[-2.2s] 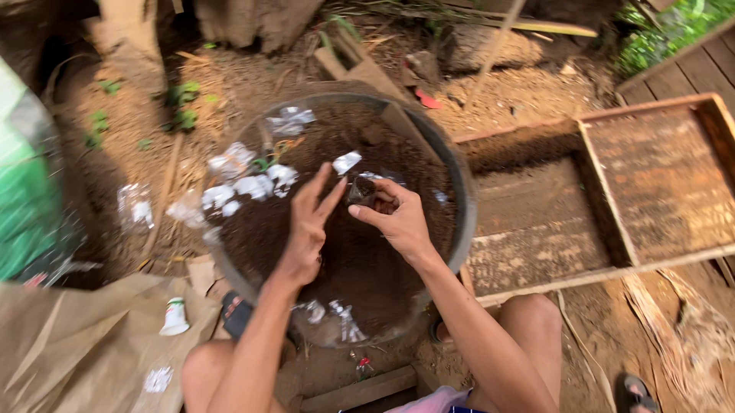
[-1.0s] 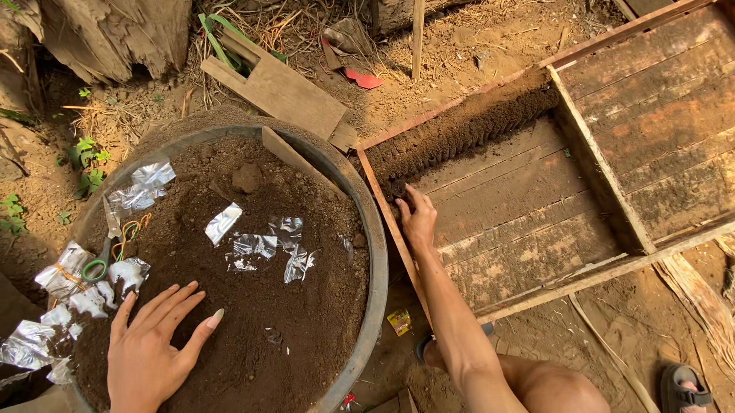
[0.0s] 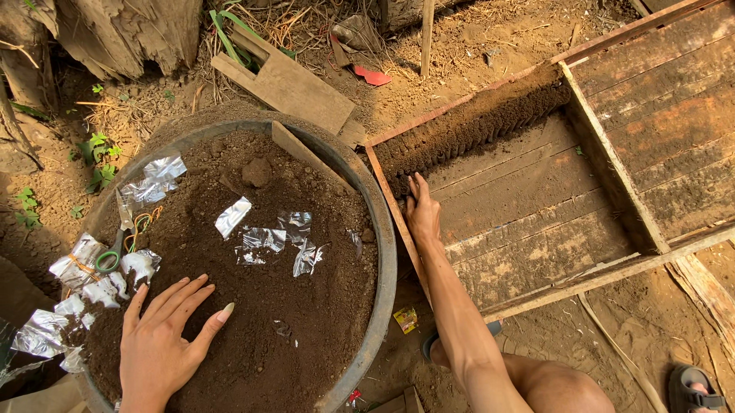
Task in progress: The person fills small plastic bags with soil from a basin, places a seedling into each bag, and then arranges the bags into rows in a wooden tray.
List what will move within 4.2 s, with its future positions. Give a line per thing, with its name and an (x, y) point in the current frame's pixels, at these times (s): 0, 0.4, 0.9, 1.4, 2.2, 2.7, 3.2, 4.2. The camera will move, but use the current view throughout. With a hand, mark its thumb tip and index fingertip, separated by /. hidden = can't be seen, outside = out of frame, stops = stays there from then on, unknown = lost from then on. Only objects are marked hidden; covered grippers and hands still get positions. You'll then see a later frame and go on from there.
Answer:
small clear plastic bag: (295, 223) (295, 223) (295, 223) (299, 220) (215, 298) (203, 311) (213, 332) (143, 317)
left hand: (225, 313)/(213, 289) (227, 313)/(214, 290) (232, 307)/(218, 285) (239, 314)/(229, 291) (218, 310)/(220, 308) (220, 310)/(215, 311) (204, 333)/(203, 324) (139, 332)/(145, 335)
right hand: (412, 195)/(420, 174) (413, 198)/(421, 173) (439, 182)/(450, 166) (302, 229)/(309, 210) (228, 292)/(227, 299) (216, 323)/(199, 331) (226, 330)/(238, 322) (173, 291)/(181, 254)

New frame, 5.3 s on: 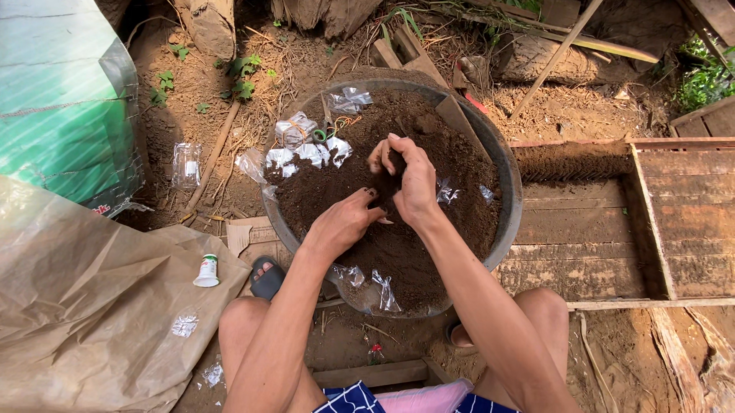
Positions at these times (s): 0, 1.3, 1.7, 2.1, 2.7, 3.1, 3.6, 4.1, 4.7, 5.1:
small clear plastic bag: (378, 204) (390, 218) (377, 215) (373, 212) (369, 203) (367, 200) (366, 201) (364, 201) (372, 193) (386, 181)
left hand: (375, 214)/(377, 221) (384, 229)/(381, 230) (360, 216)/(369, 219) (363, 211)/(362, 218) (361, 207)/(362, 214) (360, 208)/(360, 212) (358, 203)/(358, 210) (359, 207)/(360, 210) (361, 185)/(373, 183) (377, 178)/(385, 176)
right hand: (394, 134)/(395, 173) (388, 228)/(398, 217) (384, 210)/(379, 198) (386, 212)/(390, 219) (378, 129)/(385, 163) (371, 132)/(376, 165) (379, 228)/(381, 219) (386, 153)/(377, 170) (374, 203)/(379, 194) (388, 188)/(391, 182)

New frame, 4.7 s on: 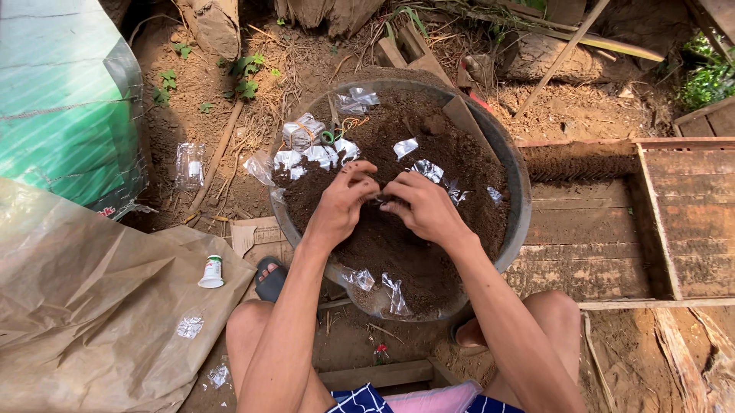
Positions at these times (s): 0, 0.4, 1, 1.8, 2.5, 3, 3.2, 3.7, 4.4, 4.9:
small clear plastic bag: (380, 196) (394, 184) (362, 180) (369, 193) (372, 198) (370, 195) (371, 194) (355, 185) (371, 199) (375, 195)
left hand: (368, 188)/(381, 186) (385, 181)/(392, 179) (339, 172)/(363, 163) (339, 175)/(378, 184) (345, 177)/(375, 190) (345, 176)/(376, 191) (345, 177)/(377, 189) (323, 177)/(359, 180) (362, 184)/(374, 195) (355, 175)/(378, 182)
right hand: (383, 206)/(387, 197) (396, 191)/(399, 185) (377, 197)/(374, 180) (403, 113)/(406, 149) (385, 134)/(369, 172) (384, 184)/(368, 186) (386, 191)/(368, 185) (384, 231)/(384, 223) (405, 151)/(378, 174) (401, 193)/(387, 187)

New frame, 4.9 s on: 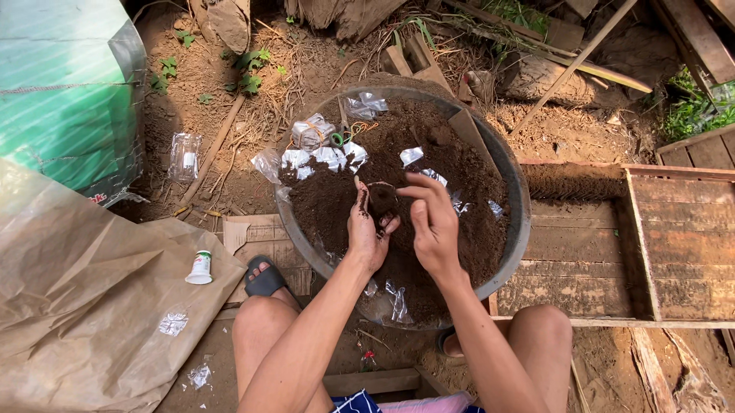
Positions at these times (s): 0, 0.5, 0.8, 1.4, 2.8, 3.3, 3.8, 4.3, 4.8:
small clear plastic bag: (382, 201) (403, 187) (433, 201) (562, 201) (487, 217) (483, 216) stops
left hand: (364, 178)/(387, 187) (371, 183)/(401, 165) (403, 204)/(411, 167) (404, 212)/(394, 189) (388, 211)/(380, 201) (386, 214)/(377, 204) stops
right hand: (413, 200)/(397, 193) (399, 198)/(409, 188) (416, 206)/(428, 193) (549, 200)/(563, 196) (487, 211)/(499, 202) stops

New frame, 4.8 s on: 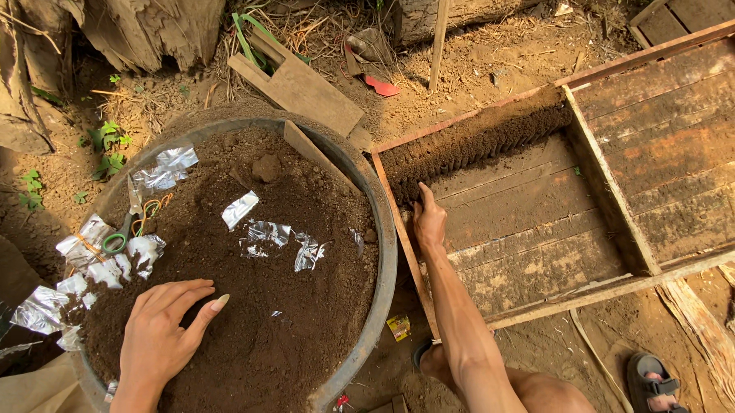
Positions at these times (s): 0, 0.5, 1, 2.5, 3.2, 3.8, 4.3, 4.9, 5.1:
small clear plastic bag: (308, 252) (308, 252) (308, 252) (240, 291) (242, 328) (246, 323) (245, 325) (248, 323) (260, 321)
left hand: (220, 305)/(215, 293) (221, 302)/(215, 288) (221, 302)/(215, 288) (202, 300)/(208, 305) (225, 324)/(231, 309) (231, 321)/(234, 303) (233, 319)/(239, 295) (231, 319)/(236, 305) (224, 322)/(234, 313)
right hand: (418, 200)/(424, 182) (423, 208)/(433, 189) (358, 168)/(353, 163) (231, 290)/(237, 300) (210, 318)/(238, 338) (219, 311)/(247, 329) (199, 316)/(233, 339) (213, 308)/(246, 328) (229, 303)/(260, 321)

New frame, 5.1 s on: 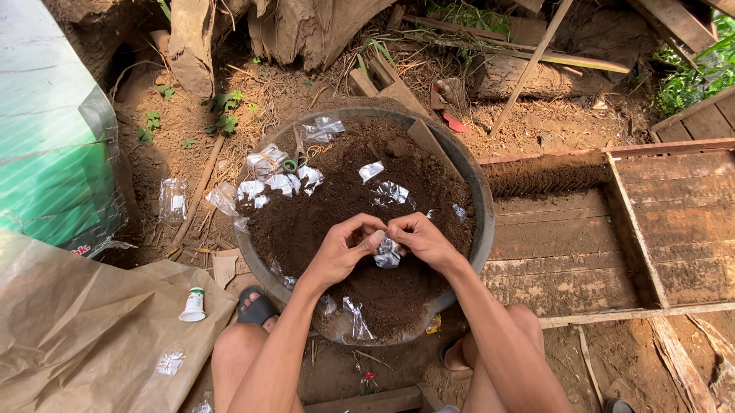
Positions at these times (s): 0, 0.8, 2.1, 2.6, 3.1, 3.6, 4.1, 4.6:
small clear plastic bag: (387, 251) (386, 243) (381, 245) (385, 249) (296, 197) (334, 218) (348, 230) (345, 236)
left hand: (384, 234)/(387, 232) (381, 230)/(374, 243) (371, 224)/(368, 243) (376, 238)/(372, 251) (293, 204)/(298, 210) (329, 224)/(333, 232) (341, 237)/(351, 243) (342, 238)/(342, 240)
right hand: (383, 226)/(395, 247) (384, 225)/(389, 231) (381, 229)/(393, 219) (385, 226)/(398, 219) (318, 217)/(322, 201) (359, 205)/(359, 223) (346, 169)/(352, 197) (349, 239)/(351, 232)

